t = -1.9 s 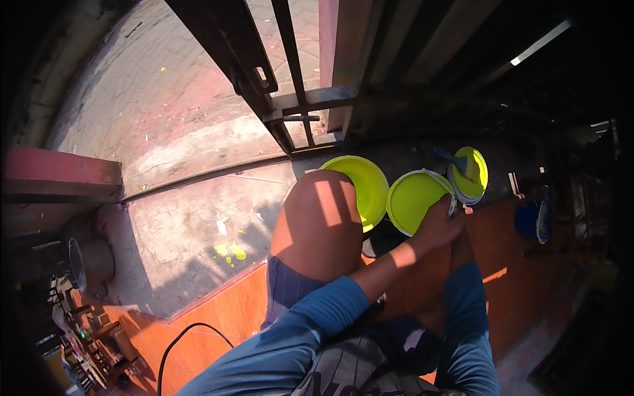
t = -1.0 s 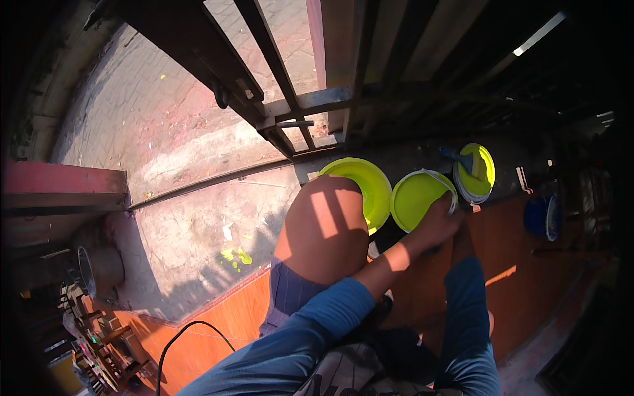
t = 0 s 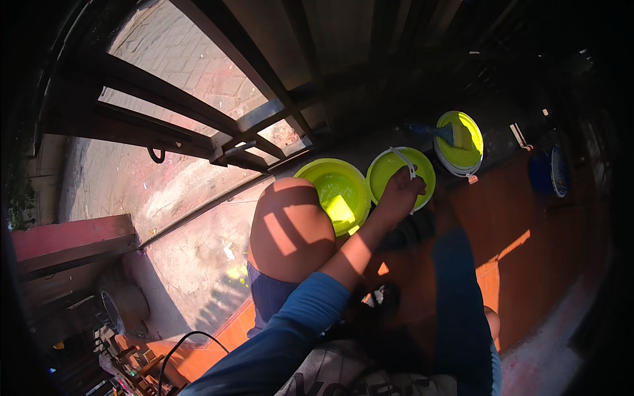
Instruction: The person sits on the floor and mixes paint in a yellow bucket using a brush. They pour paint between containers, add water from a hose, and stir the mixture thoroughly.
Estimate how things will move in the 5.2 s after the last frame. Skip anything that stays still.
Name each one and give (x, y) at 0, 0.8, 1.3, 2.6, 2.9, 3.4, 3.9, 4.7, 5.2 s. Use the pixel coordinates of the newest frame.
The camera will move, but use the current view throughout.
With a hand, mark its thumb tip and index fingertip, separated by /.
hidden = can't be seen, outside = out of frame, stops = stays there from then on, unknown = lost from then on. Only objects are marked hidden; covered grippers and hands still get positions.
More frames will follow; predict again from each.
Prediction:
white pail of yellow paint: (398, 178) (395, 176) (395, 178) (397, 182) (394, 183) (404, 175) (410, 176) stops
blue-handled paintbrush: (442, 133) (442, 133) (442, 133) (377, 128) (358, 126) (366, 120) (374, 137) (389, 127) (390, 135)
left hand: (421, 185)/(423, 179) (417, 179)/(420, 181) (422, 182)/(419, 176) (433, 193)/(426, 179) (434, 190)/(427, 174) (442, 195)/(432, 181) (450, 203)/(442, 178) (445, 207)/(436, 189) (445, 208)/(434, 184)
right hand: (418, 176)/(418, 176) (401, 233)/(409, 220) (455, 184)/(460, 174) (381, 132)/(374, 118) (364, 134)/(358, 122) (379, 129)/(371, 120) (371, 124)/(371, 117) (387, 122)/(388, 113) (394, 114)/(393, 116)

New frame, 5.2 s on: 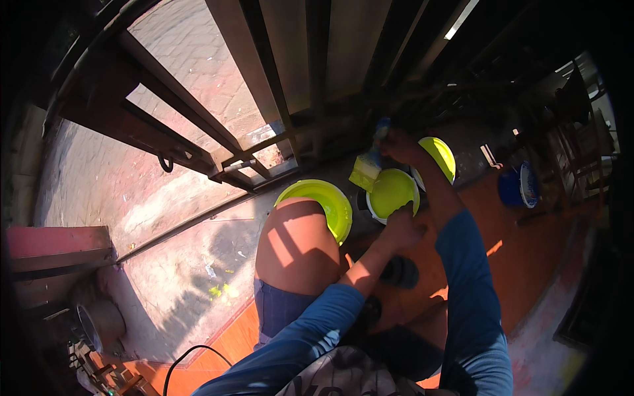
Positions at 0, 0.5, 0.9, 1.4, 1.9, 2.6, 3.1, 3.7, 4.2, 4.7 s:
blue-handled paintbrush: (371, 158) (362, 179) (372, 193) (360, 185) (347, 204) (321, 227) (336, 233) stops
left hand: (421, 224)/(411, 203) (419, 246)/(415, 222) (410, 248)/(405, 218) (416, 254)/(413, 224) (408, 251)/(405, 222) (410, 256)/(405, 229) (404, 263)/(404, 235) (406, 275)/(406, 251) (391, 260)/(384, 245) (374, 256)/(372, 244)
right hand: (376, 139)/(374, 141) (367, 168)/(365, 163) (378, 177)/(377, 175) (365, 179)/(363, 169) (345, 204)/(348, 192) (326, 236)/(327, 230) (409, 215)/(412, 213) (407, 205)/(404, 203) (418, 196)/(413, 197) (434, 181)/(432, 185)

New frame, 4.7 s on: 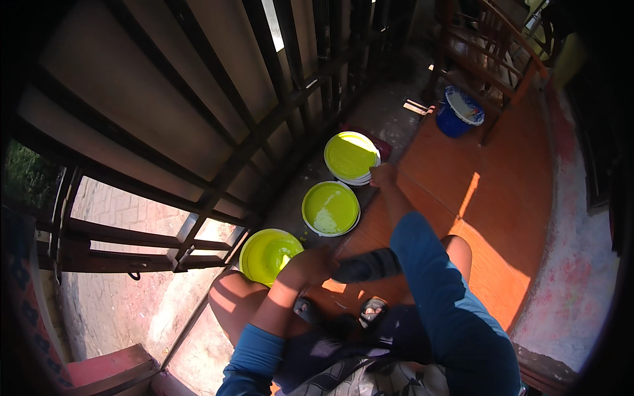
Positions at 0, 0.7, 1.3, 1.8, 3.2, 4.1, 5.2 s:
white pail lid with yellow underside: (352, 155) (351, 151) (332, 204) (330, 207) (333, 206) (333, 206) hidden
left hand: (335, 268)/(332, 258) (337, 268)/(332, 256) (341, 276)/(336, 247) (337, 278)/(330, 257) (298, 261)/(292, 255) (243, 249)/(249, 257) unknown
right hand: (370, 168)/(372, 172) (370, 163)/(372, 158) (338, 228)/(332, 224) (327, 216)/(321, 195) (319, 217)/(325, 211) (316, 250)/(305, 256) unknown

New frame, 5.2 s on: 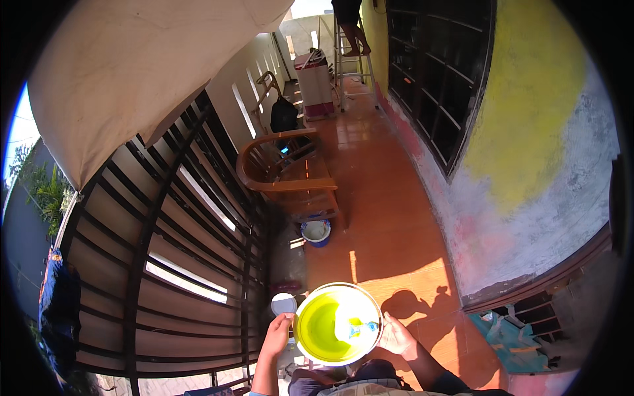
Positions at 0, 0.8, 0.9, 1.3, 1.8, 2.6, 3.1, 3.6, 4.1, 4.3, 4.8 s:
yellow plastic bucket: (338, 324) (361, 204) (362, 186) (367, 136) (359, 97) (337, 72) (338, 64) (329, 57) (313, 51) (308, 50) (303, 52)
white-handled mop: (307, 60) (307, 60) (307, 60) (307, 60) (307, 60) (307, 60) (307, 60) (307, 55) (294, 45) (292, 45) (287, 44)
left hand: (287, 317)/(295, 318) (325, 193)/(331, 195) (327, 175)/(334, 179) (340, 129)/(344, 136) (333, 97)/(339, 102) (314, 69)/(316, 74) (312, 65)/(305, 66) (304, 72)/(302, 74) (289, 53)/(289, 55) (288, 51)/(289, 53) (283, 48)/(284, 50)
right hand: (383, 312)/(365, 315) (412, 206)/(391, 209) (411, 191)/(390, 194) (406, 140)/(390, 145) (385, 96)/(374, 102) (357, 67)/(349, 72) (354, 60)/(348, 65) (343, 51)/(339, 56) (328, 43)/(323, 48) (323, 43)/(318, 48) (317, 45)/(313, 50)

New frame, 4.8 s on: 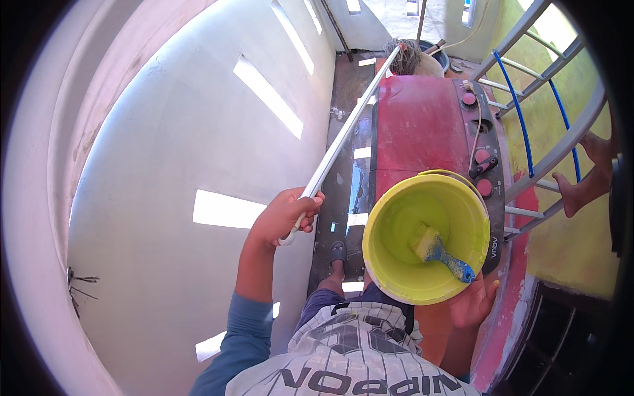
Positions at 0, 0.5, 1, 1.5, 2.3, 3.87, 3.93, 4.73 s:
yellow plastic bucket: (426, 239) (390, 220) (401, 174) (424, 137) (410, 73) (418, 47) (416, 43) (403, 15)
white-handled mop: (347, 127) (318, 86) (332, 21) (367, 2) outside (365, 3) (364, 2) outside
left hand: (319, 200)/(323, 201) (271, 157)/(279, 157) (275, 56)/(288, 60) (322, 19)/(330, 24) (325, 7)/(329, 11) outside outside outside
right hand: (499, 283)/(471, 255) (451, 289)/(431, 252) (463, 249)/(441, 212) (483, 207)/(460, 180) (445, 74)/(439, 91) (435, 33)/(436, 57) (433, 29)/(433, 52) (420, 9)/(417, 21)

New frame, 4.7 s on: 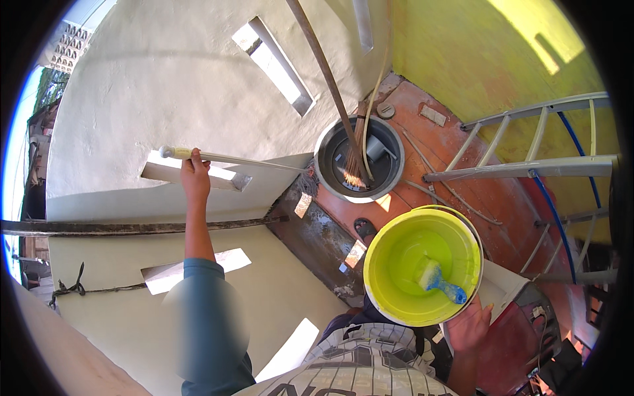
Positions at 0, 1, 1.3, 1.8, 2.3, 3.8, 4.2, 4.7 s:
yellow plastic bucket: (423, 266) (359, 154) (352, 164) (327, 172) (326, 162) (294, 190) (300, 201) (306, 193)
white-handled mop: (243, 162) (264, 108) (259, 111) stops
left hand: (195, 149)/(200, 151) (245, 80)/(240, 88) (259, 103)/(255, 111) (294, 188)/(303, 185) (305, 185)/(306, 179) (284, 216)/(285, 210) (281, 220)/(284, 215) (282, 203)/(287, 196)
right hand: (494, 305)/(465, 279) (442, 172)/(410, 164) (434, 193)/(402, 179) (383, 174)/(366, 173) (395, 11)/(403, 17) (428, 163)/(428, 165) (416, 211)/(415, 213) (375, 171)/(377, 172)

